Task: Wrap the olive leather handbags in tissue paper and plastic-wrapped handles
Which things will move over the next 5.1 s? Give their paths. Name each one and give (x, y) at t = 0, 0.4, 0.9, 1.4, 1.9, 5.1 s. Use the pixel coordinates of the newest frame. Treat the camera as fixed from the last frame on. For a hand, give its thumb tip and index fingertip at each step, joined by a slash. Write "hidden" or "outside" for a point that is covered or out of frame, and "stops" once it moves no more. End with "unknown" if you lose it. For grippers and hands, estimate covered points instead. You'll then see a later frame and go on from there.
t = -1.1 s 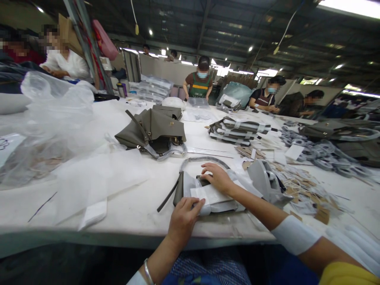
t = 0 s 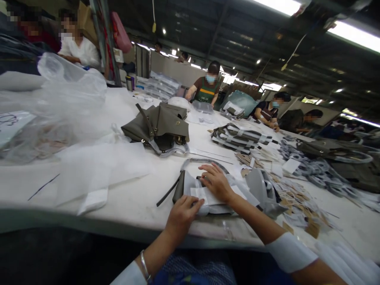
right hand: (202, 178)/(201, 180) (202, 173)/(201, 173) (199, 181)/(196, 179) (201, 176)/(199, 179) (199, 176)/(197, 178) (297, 232)/(297, 236)

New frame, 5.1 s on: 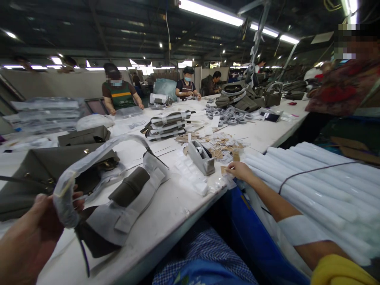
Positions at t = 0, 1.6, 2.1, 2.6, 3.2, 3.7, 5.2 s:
olive handbag wrapped in white tissue: hidden (123, 207) (121, 210) (117, 208) (112, 206) (112, 206) (103, 210)
brown hang tag with string: (226, 170) (138, 187) (142, 183) (114, 206) (44, 255) (10, 262) (60, 260)
right hand: (226, 169)/(228, 171) (153, 186)/(152, 187) (146, 192)/(150, 165) (131, 203)/(121, 197) (63, 242)/(44, 248) (54, 242)/(20, 251) (60, 214)/(67, 210)

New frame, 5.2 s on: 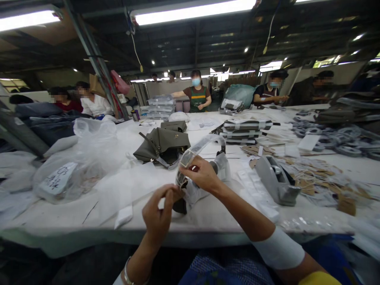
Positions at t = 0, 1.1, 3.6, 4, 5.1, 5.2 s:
olive handbag wrapped in white tissue: (201, 179) (203, 177) hidden (206, 165) (199, 183) (205, 183)
brown hang tag with string: (178, 193) (184, 196) hidden (186, 194) stops
coiled plastic-wrapped strap: hidden hidden (297, 142) (266, 139) (193, 148) (195, 147)
left hand: (178, 193)/(179, 184) (181, 174)/(182, 168) unknown
right hand: (179, 168)/(180, 168) (183, 203)/(191, 194) (296, 145)/(296, 145) (264, 149)/(262, 147) (188, 160)/(188, 153) (192, 162)/(191, 153)

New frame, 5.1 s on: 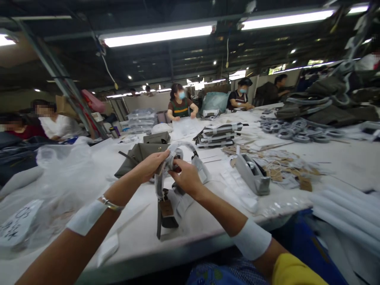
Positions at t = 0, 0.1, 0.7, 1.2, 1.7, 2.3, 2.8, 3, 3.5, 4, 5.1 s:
olive handbag wrapped in white tissue: (181, 194) (185, 192) (189, 177) (192, 172) (189, 175) (191, 187) (190, 193) (190, 192) (191, 191) (191, 190) (196, 192)
coiled plastic-wrapped strap: (173, 161) (174, 160) (180, 153) (183, 157) (182, 156) (184, 161) (189, 162) (188, 160) (193, 161) (190, 164) (201, 169)
small cardboard strip: hidden hidden hidden hidden (226, 148) (195, 164) (190, 160) (190, 161) (195, 164) (196, 165) (198, 172)
left hand: (175, 151)/(177, 161) (177, 151)/(178, 160) (179, 143)/(181, 150) (180, 149)/(182, 159) (180, 147)/(184, 156) (186, 151)/(187, 163) (192, 158)/(192, 162) (190, 158)/(190, 162) (191, 160)/(192, 159) (192, 161)/(191, 162) (193, 171)/(197, 168)
right hand: (170, 172)/(169, 165) (174, 174)/(172, 165) (231, 161)/(229, 160) (225, 159)/(225, 156) (230, 148)/(227, 147) (203, 169)/(200, 165) (194, 167)/(193, 164) (194, 166)/(192, 164) (195, 161)/(194, 164) (206, 159)/(200, 164) (197, 174)/(198, 174)

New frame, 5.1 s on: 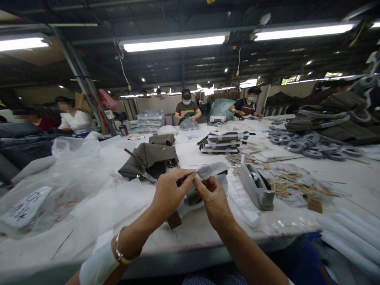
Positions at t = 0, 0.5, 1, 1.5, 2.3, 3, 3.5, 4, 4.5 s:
left hand: (193, 175)/(196, 173) (197, 180)/(195, 164) (197, 178)/(199, 169) (199, 175)/(196, 171) (199, 175)/(195, 170) (200, 177)/(200, 173) (200, 183)/(198, 176) (201, 184)/(201, 179) (200, 182)/(198, 173)
right hand: (196, 179)/(198, 180) (194, 178)/(199, 182) (198, 176)/(196, 179) (225, 178)/(223, 173) (273, 195)/(272, 198) (213, 183)/(211, 185) (206, 179)/(205, 186) (208, 183)/(204, 183) (209, 176)/(203, 174)

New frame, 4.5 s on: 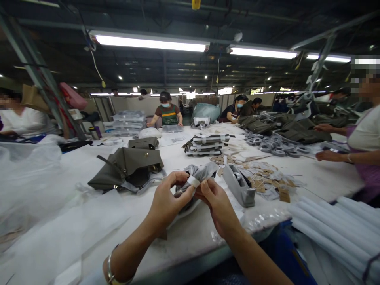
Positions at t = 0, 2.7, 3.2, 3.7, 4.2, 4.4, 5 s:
olive handbag wrapped in white tissue: (188, 203) (171, 149) stops
olive handbag with gold clasp: (140, 159) hidden hidden hidden (169, 210) stops

